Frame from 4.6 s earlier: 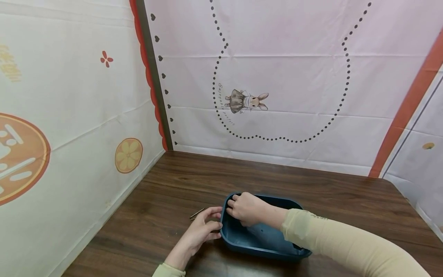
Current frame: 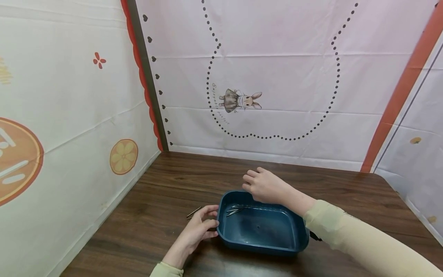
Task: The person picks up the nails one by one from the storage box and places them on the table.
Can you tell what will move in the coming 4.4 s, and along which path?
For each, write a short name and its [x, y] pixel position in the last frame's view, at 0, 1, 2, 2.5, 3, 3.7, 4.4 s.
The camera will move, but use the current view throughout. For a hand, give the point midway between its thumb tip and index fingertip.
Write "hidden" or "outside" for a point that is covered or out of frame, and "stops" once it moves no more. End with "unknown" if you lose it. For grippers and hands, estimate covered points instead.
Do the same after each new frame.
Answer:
long metal nail: hidden hidden hidden hidden [307, 208] [310, 228] hidden
right hand: [245, 190] [268, 188] [294, 197] [303, 204] [311, 212] [314, 233] [316, 245]

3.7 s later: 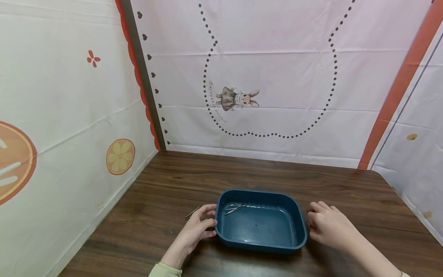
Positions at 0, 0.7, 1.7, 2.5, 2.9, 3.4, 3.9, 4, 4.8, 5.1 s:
long metal nail: [308, 225] hidden [311, 242] [311, 243] [312, 245] [316, 250] stops
right hand: [312, 231] [314, 243] [316, 250] [315, 251] [312, 251] [311, 250] [314, 243] [314, 242] [315, 229] [313, 225]

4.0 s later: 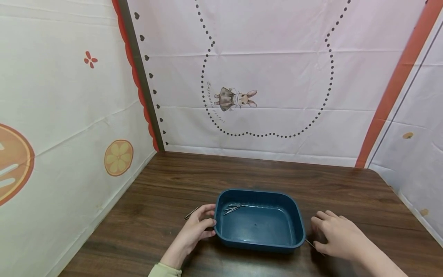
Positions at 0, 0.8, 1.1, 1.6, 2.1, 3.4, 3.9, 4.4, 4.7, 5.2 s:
right hand: [312, 240] [313, 228] [311, 223] [307, 214] [300, 207] [280, 196] [271, 194] [260, 193] [256, 193] [248, 195]

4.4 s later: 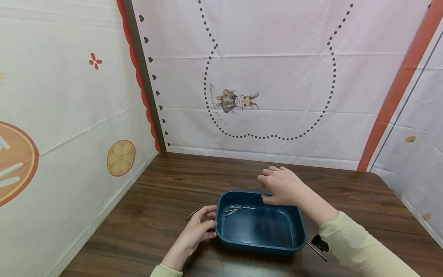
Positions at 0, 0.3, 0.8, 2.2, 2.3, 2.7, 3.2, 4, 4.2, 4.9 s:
right hand: [262, 194] [258, 195] [250, 197] [228, 199] [228, 198] [226, 200] [228, 209] [229, 214] stops

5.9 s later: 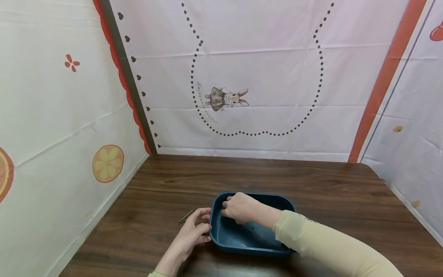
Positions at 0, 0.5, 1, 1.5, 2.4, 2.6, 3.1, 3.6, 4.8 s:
long metal nail: hidden hidden hidden hidden [248, 189] [249, 190] [254, 189] [263, 193] [285, 196]
right hand: [226, 218] [226, 215] [230, 205] [235, 196] [246, 188] [247, 188] [251, 188] [263, 191] [288, 198]

